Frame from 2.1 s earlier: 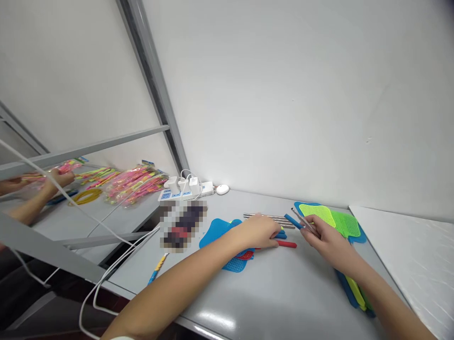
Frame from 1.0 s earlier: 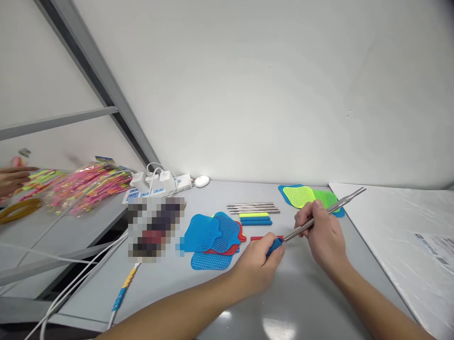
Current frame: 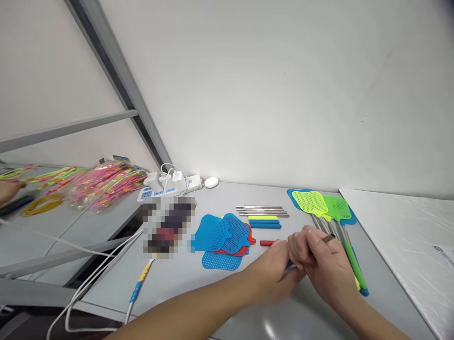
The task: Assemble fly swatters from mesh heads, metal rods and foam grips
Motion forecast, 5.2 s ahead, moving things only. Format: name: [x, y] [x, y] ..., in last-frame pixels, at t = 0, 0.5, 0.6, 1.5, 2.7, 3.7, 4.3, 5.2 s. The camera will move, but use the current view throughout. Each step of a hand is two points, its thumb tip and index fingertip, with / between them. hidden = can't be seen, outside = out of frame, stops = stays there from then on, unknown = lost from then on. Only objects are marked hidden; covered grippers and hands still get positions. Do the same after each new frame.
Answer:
blue foam grip: [289, 268] [287, 262] [285, 263] hidden [315, 258] [352, 245] [356, 260] [295, 244]
telescopic metal rod: [318, 245] [310, 241] [308, 242] [298, 251] [331, 230] [302, 227] [289, 223] [267, 219]
blue mesh swatter head: [211, 232] [211, 232] [211, 235] [217, 231] [275, 215] [263, 207] [266, 214] [236, 188]
left hand: [304, 269]/[309, 268] [241, 214]/[240, 215] [230, 212]/[225, 219] [224, 251]/[223, 219] [252, 198]/[266, 199] [266, 211]/[265, 211] [273, 220]/[273, 225] [252, 196]/[261, 204]
right hand: [304, 231]/[307, 260] [294, 233]/[301, 262] [293, 233]/[299, 265] [280, 243]/[285, 271] [306, 224]/[306, 234] [299, 230]/[290, 222] [294, 234]/[291, 228] [286, 236]/[280, 252]

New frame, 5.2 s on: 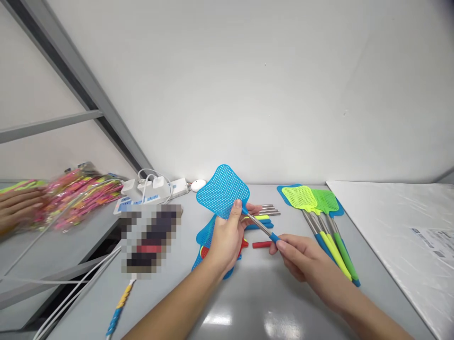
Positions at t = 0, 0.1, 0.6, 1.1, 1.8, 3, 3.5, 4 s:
blue foam grip: [287, 247] [287, 250] [309, 285] hidden hidden [418, 328] [448, 305] [435, 257]
telescopic metal rod: [258, 223] [258, 223] [273, 237] [267, 231] [270, 229] [228, 261] [225, 236] [227, 212]
blue mesh swatter head: [223, 192] [224, 191] [244, 199] [233, 192] [220, 200] [46, 234] [0, 192] [92, 175]
left hand: [240, 201]/[250, 207] [240, 200]/[251, 208] [264, 218]/[278, 229] [256, 211]/[268, 222] [266, 220]/[273, 222] [232, 266]/[252, 256] [190, 222]/[206, 228] [215, 202]/[227, 201]
right hand: [277, 240]/[273, 257] [280, 237]/[276, 257] [278, 239]/[279, 262] [270, 243]/[285, 264] [278, 237]/[285, 247] [312, 292]/[327, 298] [364, 280]/[379, 288] [367, 248]/[374, 253]

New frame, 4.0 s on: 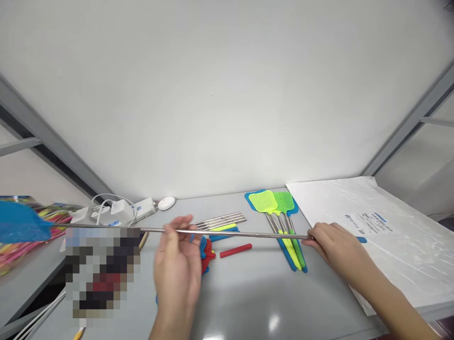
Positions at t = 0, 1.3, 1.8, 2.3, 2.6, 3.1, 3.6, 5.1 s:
blue foam grip: [344, 239] [286, 252] [307, 254] [270, 264] [243, 270] [233, 272] [279, 243] [292, 238]
telescopic metal rod: [184, 231] [166, 240] [202, 251] [226, 257] [216, 255] [209, 258] [264, 223] [283, 219]
blue mesh swatter head: [18, 223] outside [39, 251] [183, 238] [178, 231] [174, 235] [238, 190] [272, 199]
left hand: [169, 224]/[183, 221] [147, 233]/[168, 221] [48, 259]/[74, 239] [199, 250]/[218, 241] [188, 241]/[207, 235] [187, 241]/[205, 235] [219, 242]/[229, 232] [238, 262]/[244, 251]
right hand: [305, 241]/[312, 243] [272, 253]/[275, 256] [291, 255]/[298, 258] [231, 263]/[241, 272] [228, 275]/[226, 264] [229, 265]/[228, 286] [277, 242]/[272, 235] [285, 230]/[288, 227]

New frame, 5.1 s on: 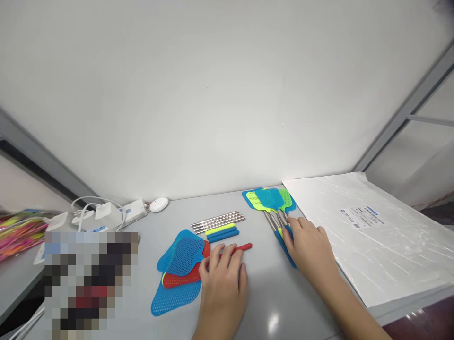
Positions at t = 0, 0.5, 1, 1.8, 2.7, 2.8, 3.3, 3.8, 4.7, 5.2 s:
blue foam grip: [292, 236] hidden hidden hidden [231, 318] [235, 321] [237, 325] [237, 322] hidden hidden
blue foam grip: [223, 236] [223, 236] [223, 236] [222, 239] [231, 315] [235, 318] [237, 322] [238, 319] outside outside
telescopic metal rod: [215, 217] [215, 217] [213, 217] [219, 236] [284, 256] [284, 263] [289, 266] [267, 282] [235, 272] [223, 280]
left hand: [239, 264]/[245, 252] [238, 273]/[241, 256] [243, 275]/[244, 268] [233, 288]/[232, 294] [245, 320]/[248, 325] [246, 318]/[247, 326] [247, 322]/[249, 332] [248, 321]/[253, 326] [186, 316]/[179, 299] [188, 330]/[210, 296]
right hand: [285, 228]/[288, 225] [225, 218]/[225, 219] [218, 216]/[219, 217] [230, 238]/[229, 236] [272, 273]/[257, 291] [271, 277]/[260, 294] [267, 275]/[265, 298] [249, 296]/[238, 289] [197, 292]/[201, 319] [190, 302]/[185, 330]

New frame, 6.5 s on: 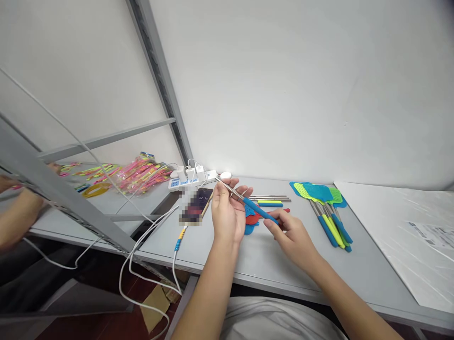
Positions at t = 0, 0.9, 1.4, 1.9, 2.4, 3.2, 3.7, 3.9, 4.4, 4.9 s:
blue foam grip: [261, 212] [281, 233] [300, 241] [294, 242] [295, 242] [301, 249] [312, 247] [306, 245] [312, 270] hidden
telescopic metal rod: [230, 189] [252, 217] [274, 221] [270, 225] [269, 223] [268, 231] [283, 230] [276, 226] [284, 243] [281, 230]
blue mesh swatter head: [241, 204] [241, 204] [244, 206] [247, 207] [246, 208] [237, 210] [247, 209] [242, 201] [248, 206] [250, 211]
left hand: [223, 183]/[231, 183] [242, 211]/[251, 212] [250, 218]/[248, 204] [250, 219]/[250, 211] [243, 205]/[237, 197] [238, 203]/[238, 202] [249, 200]/[248, 198] [238, 195]/[243, 195] [259, 216]/[263, 215] [272, 225]/[279, 224]
right hand: [265, 222]/[265, 225] [281, 237]/[279, 236] [300, 244]/[297, 244] [297, 244]/[294, 245] [296, 245]/[292, 240] [303, 253]/[295, 246] [312, 246]/[305, 258] [304, 245]/[295, 245] [298, 253]/[296, 275] [283, 238]/[285, 240]

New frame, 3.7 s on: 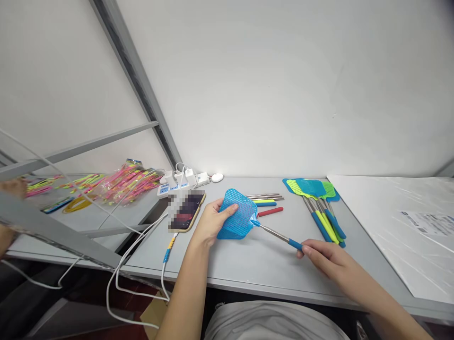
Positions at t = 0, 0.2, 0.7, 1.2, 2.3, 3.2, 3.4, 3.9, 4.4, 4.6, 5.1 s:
blue foam grip: [304, 249] [297, 247] [303, 275] hidden [339, 260] [368, 256] [357, 252] [416, 256] [366, 236] [349, 234] [328, 237]
telescopic metal rod: [274, 232] [267, 229] [274, 248] [272, 233] [256, 235] [242, 223] [228, 211] [238, 196] [217, 173] [216, 160] [247, 161]
blue mesh swatter head: [236, 213] [230, 205] [236, 211] [239, 215] [189, 214] [151, 198] [128, 175] [123, 151] [121, 118] [124, 86] [174, 75]
left hand: [237, 204]/[237, 202] [226, 200]/[231, 199] [246, 221]/[251, 219] [262, 228]/[269, 226] [234, 228]/[244, 228] [246, 216]/[258, 216] [234, 208]/[250, 217] [245, 189]/[258, 193] [245, 173]/[258, 182] [247, 167]/[261, 175] [302, 198]/[312, 202]
right hand: [303, 248]/[297, 261] [296, 248]/[287, 248] [288, 258]/[288, 281] [275, 241]/[277, 242] [273, 244]/[275, 239] [307, 243]/[318, 249] [302, 238]/[311, 243] [353, 239]/[361, 245] [346, 232]/[350, 236] [338, 231]/[340, 238] [314, 230]/[318, 243]

